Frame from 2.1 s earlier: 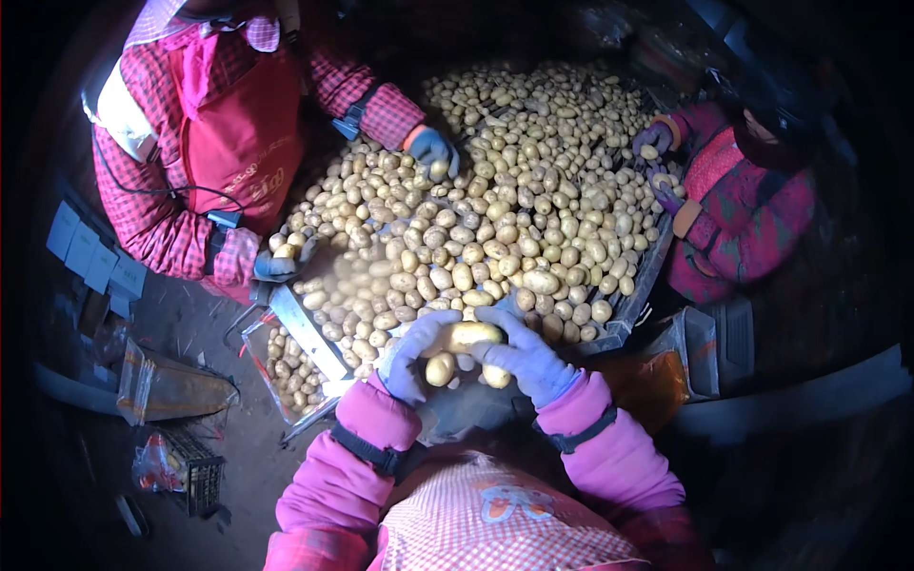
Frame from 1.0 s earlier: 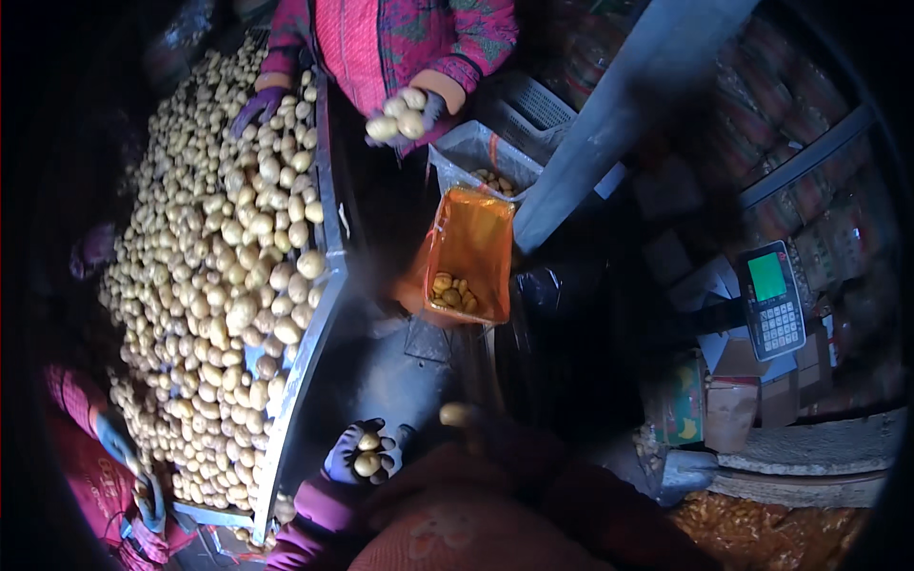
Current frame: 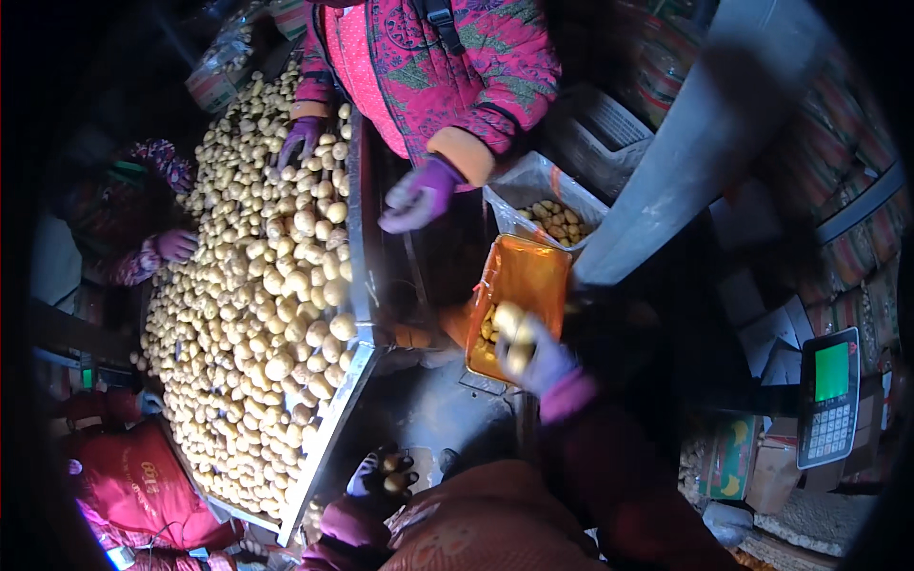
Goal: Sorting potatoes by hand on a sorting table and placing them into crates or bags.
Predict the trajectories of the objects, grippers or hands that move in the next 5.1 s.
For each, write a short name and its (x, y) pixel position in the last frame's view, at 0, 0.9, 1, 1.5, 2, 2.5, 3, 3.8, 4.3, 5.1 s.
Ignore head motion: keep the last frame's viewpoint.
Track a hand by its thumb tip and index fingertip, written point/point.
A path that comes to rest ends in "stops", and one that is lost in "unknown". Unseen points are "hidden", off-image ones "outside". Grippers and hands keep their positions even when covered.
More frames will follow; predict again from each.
handful of oblong yellow potatoes: (514, 335) (531, 277) hidden hidden hidden hidden hidden hidden hidden hidden
left hand: (394, 464)/(395, 447) (399, 450)/(409, 441) (396, 459)/(408, 456) (315, 444)/(322, 431) (285, 411)/(259, 387) (271, 385)/(254, 360) (260, 371)/(253, 363) (306, 492)/(285, 471) (310, 487)/(292, 471) (258, 491)/(273, 479)
right hand: (537, 315)/(516, 315) (544, 278)/(530, 281) (559, 281)/(546, 282) (362, 352)/(355, 334) (345, 337)/(345, 319) (338, 343)/(341, 323) (338, 341)/(342, 322) (346, 328)/(347, 312) (267, 410)/(245, 389) (252, 424)/(247, 421)

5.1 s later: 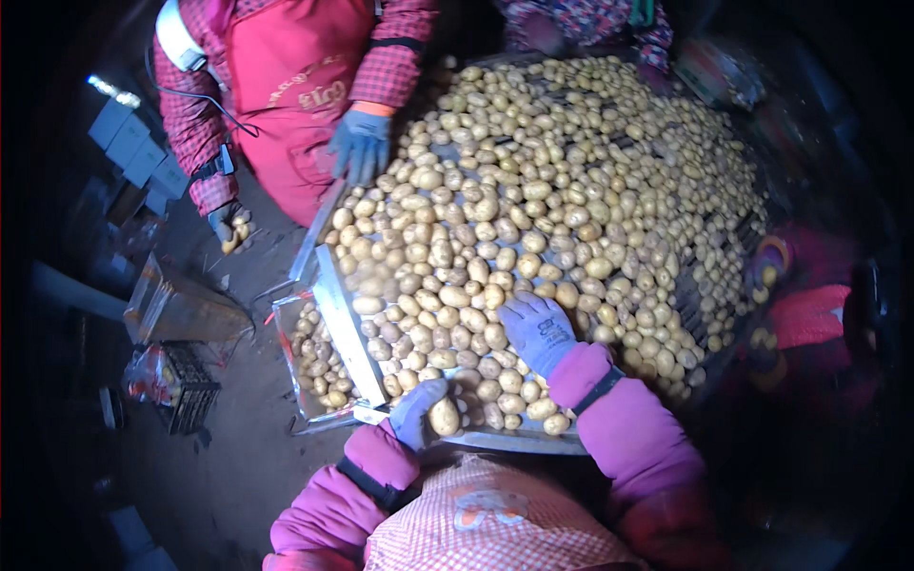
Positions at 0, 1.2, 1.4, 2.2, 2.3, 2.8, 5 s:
long yellow potato: (443, 414) (416, 411) (416, 406) (413, 400) (413, 401) (397, 389) hidden
left hand: (439, 378)/(461, 385) (405, 370)/(441, 386) (409, 368)/(440, 384) (407, 366)/(428, 368) (408, 367)/(432, 373) (395, 352)/(420, 371) (469, 429)/(477, 402)
right hand: (508, 325)/(505, 313) (588, 403)/(591, 389) (553, 395)/(559, 376) (562, 353)/(566, 343) (568, 357)/(569, 348) (639, 416)/(638, 394) (623, 520)/(631, 513)

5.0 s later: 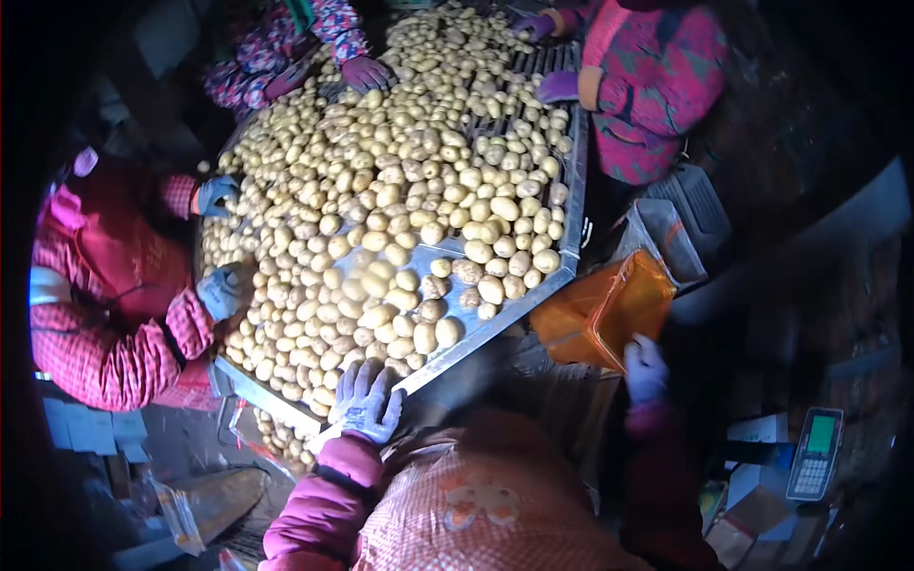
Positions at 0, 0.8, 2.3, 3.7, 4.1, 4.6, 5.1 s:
handful of three large potatoes: hidden hidden (395, 352) (417, 327) (408, 320) (392, 350) (423, 391)
pair of yellow potatoes: hidden hidden hidden hidden (480, 206) (435, 304) (470, 365)
left hand: (399, 396)/(386, 370) (390, 367)/(387, 349) (362, 330)/(391, 324) (378, 314)/(416, 292) (369, 304)/(403, 286) (342, 329)/(393, 310) (377, 357)/(438, 351)
right hand: (629, 361)/(631, 349) (436, 321)/(445, 299) (460, 267)/(447, 247) (486, 234)/(477, 204) (471, 211)/(469, 207) (427, 281)/(415, 293) (475, 376)/(455, 343)

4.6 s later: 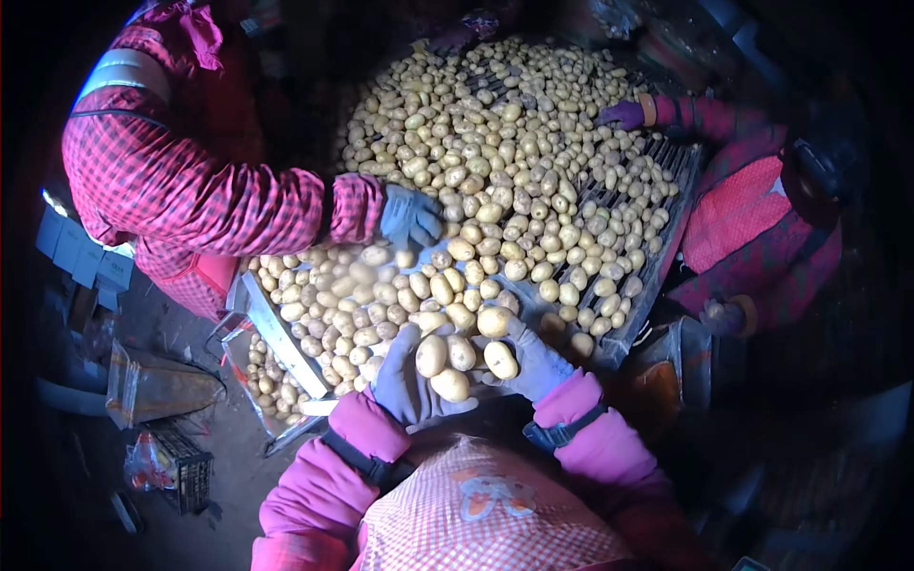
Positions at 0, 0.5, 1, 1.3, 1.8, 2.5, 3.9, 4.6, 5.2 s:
handful of three large potatoes: (446, 365) (453, 413) (553, 496) (631, 535) hidden hidden hidden hidden hidden
pair of yellow potatoes: (497, 340) (505, 409) (587, 506) (626, 542) hidden hidden hidden hidden hidden
left hand: (409, 324)/(462, 329) (427, 364)/(481, 382) (571, 470)/(562, 493) (632, 525)/(625, 530) (520, 452)/(511, 449) (443, 419)/(462, 416) (491, 360)/(503, 374) (411, 376)/(441, 378) (522, 387)/(522, 359)
right hand: (503, 317)/(481, 318) (507, 421)/(499, 382) (584, 510)/(574, 508) (635, 540)/(630, 531) (613, 493)/(614, 491) (576, 350)/(584, 332) (685, 439)/(686, 435) (502, 333)/(486, 303) (544, 354)/(543, 328)

